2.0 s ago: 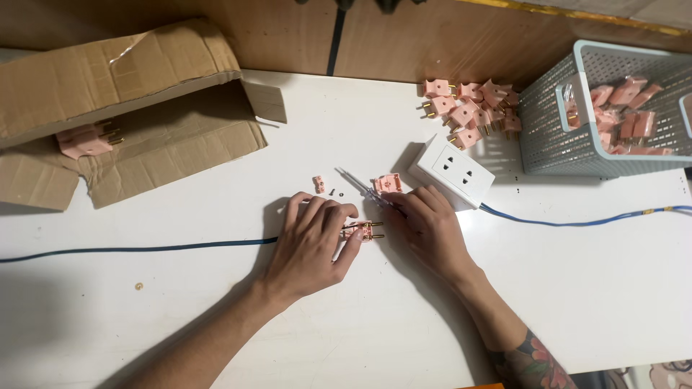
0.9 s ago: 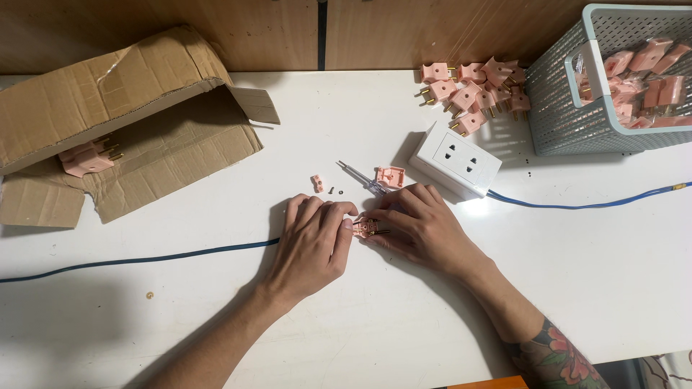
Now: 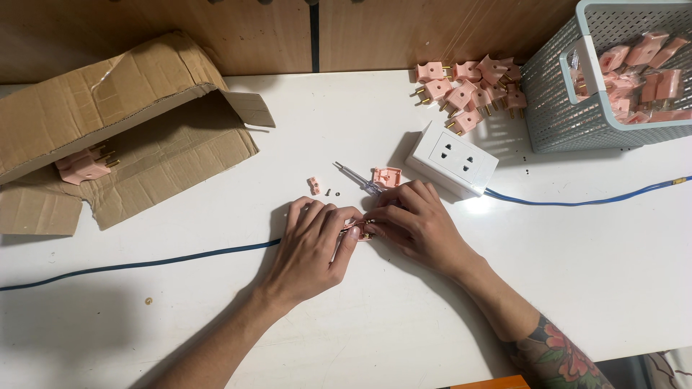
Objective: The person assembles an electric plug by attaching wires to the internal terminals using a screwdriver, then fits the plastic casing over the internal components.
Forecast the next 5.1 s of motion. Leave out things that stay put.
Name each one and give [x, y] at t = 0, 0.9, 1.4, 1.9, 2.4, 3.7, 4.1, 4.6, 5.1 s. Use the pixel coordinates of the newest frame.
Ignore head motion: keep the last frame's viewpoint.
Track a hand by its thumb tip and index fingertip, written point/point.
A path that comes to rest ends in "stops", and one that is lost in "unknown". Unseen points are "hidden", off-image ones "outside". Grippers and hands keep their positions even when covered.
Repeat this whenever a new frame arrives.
right hand: [370, 226]/[369, 216] [378, 231]/[380, 216] [375, 225]/[377, 219] [383, 224]/[387, 219] [383, 222]/[388, 217] stops

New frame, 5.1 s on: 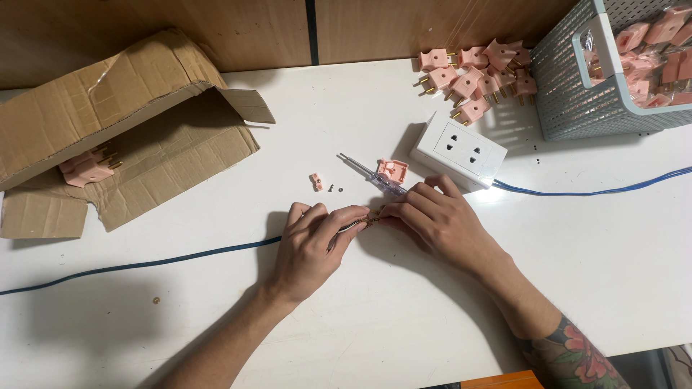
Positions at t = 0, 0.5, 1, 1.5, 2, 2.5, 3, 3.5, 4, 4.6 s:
left hand: [359, 222]/[366, 210] [359, 220]/[363, 210] [361, 222]/[365, 209] [362, 222]/[367, 211] [363, 225]/[366, 212] [360, 222]/[360, 212] [361, 222]/[363, 210] [361, 224]/[363, 209] [359, 225]/[365, 207] [351, 224]/[359, 197]
right hand: [391, 215]/[396, 212] [397, 210]/[403, 207] [382, 220]/[386, 211] [377, 221]/[381, 217] [375, 223]/[381, 218] [375, 220]/[375, 213] [376, 219]/[379, 213] [366, 228]/[367, 215] [370, 229]/[372, 217] [377, 226]/[379, 215]

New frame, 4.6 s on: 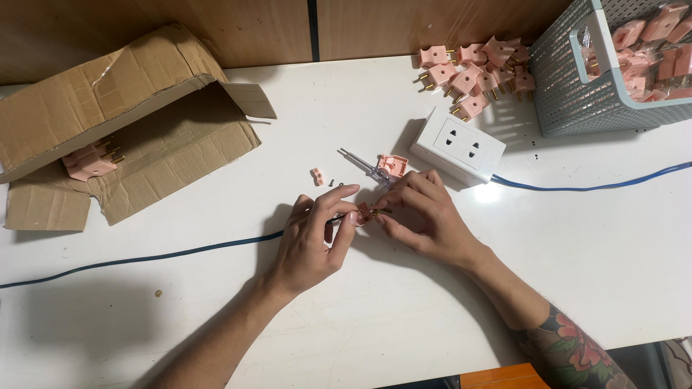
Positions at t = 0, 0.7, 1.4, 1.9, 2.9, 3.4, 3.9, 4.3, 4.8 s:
blue cable with stripped ends: [183, 252] [182, 251] [183, 252] [168, 253] [168, 228] stops
brass plug pin: [382, 211] hidden hidden [384, 212] [384, 212] [392, 203] [401, 195] [387, 200] [384, 203]
left hand: [351, 217]/[359, 190] [352, 218]/[358, 193] [356, 222]/[365, 199] [274, 146]/[278, 120] [358, 216]/[352, 191] [373, 205]/[367, 195] [375, 198]/[374, 195] [377, 207]/[372, 197] [378, 205]/[382, 197]
right hand: [377, 219]/[379, 208] [382, 215]/[382, 199] [373, 216]/[375, 211] [396, 190]/[393, 183] [390, 211]/[392, 205] [393, 202]/[398, 197] [403, 192]/[410, 189] [390, 200]/[394, 197] [388, 202]/[392, 198]

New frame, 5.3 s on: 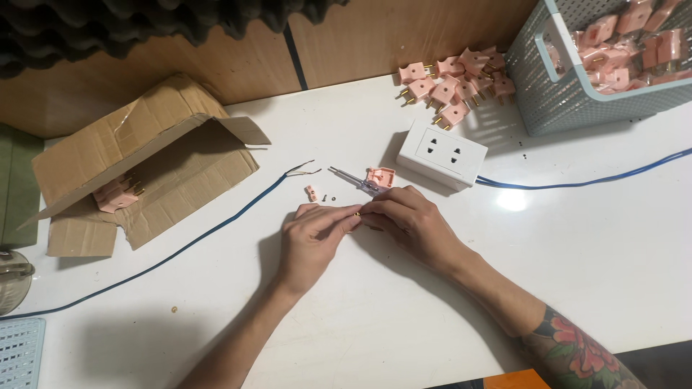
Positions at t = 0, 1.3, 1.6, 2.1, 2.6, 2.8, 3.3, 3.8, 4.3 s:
brass plug pin: [360, 213] hidden [347, 218] [350, 219] [351, 218] [353, 219] stops
left hand: [356, 217]/[359, 207] [344, 220]/[350, 202] [353, 232]/[349, 200] [347, 241]/[347, 199] [347, 241]/[345, 197] [347, 242]/[344, 195] [312, 200]/[310, 176] [347, 231]/[343, 199] [349, 240]/[343, 206]
right hand: [366, 219]/[364, 212] [357, 219]/[355, 219] [359, 222]/[355, 220] [361, 221]/[356, 220] [363, 221]/[358, 221] [364, 219]/[361, 215] [371, 209]/[366, 203] [371, 217]/[368, 214] [386, 208]/[380, 201]

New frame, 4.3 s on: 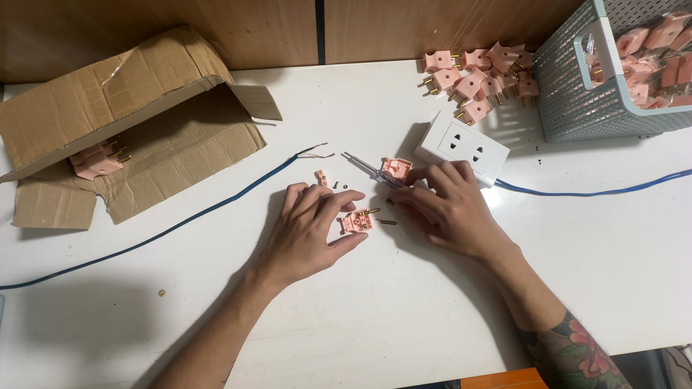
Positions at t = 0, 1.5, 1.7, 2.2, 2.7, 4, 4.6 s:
right hand: [403, 203]/[397, 195] [372, 221]/[369, 212] [373, 222]/[378, 221] [384, 210]/[385, 208] [383, 183]/[385, 180] [367, 212]/[368, 211] [362, 216]/[365, 211]

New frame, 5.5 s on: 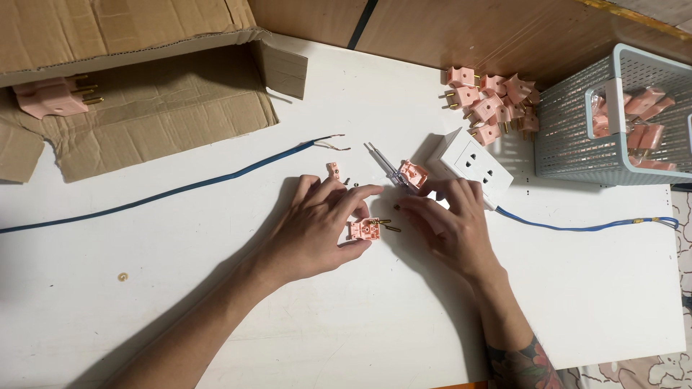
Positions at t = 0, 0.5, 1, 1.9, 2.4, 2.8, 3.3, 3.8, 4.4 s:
clear-handled screwdriver: [395, 175] [398, 177] [461, 203] [424, 223] [421, 224] [413, 225] [410, 217] stops
right hand: [407, 210]/[403, 199] [419, 208]/[430, 195] [491, 213]/[485, 189] [440, 233]/[452, 212] [443, 237]/[454, 216] [435, 244]/[434, 214] [420, 224]/[435, 198] [416, 234]/[417, 205] [413, 226]/[418, 206]

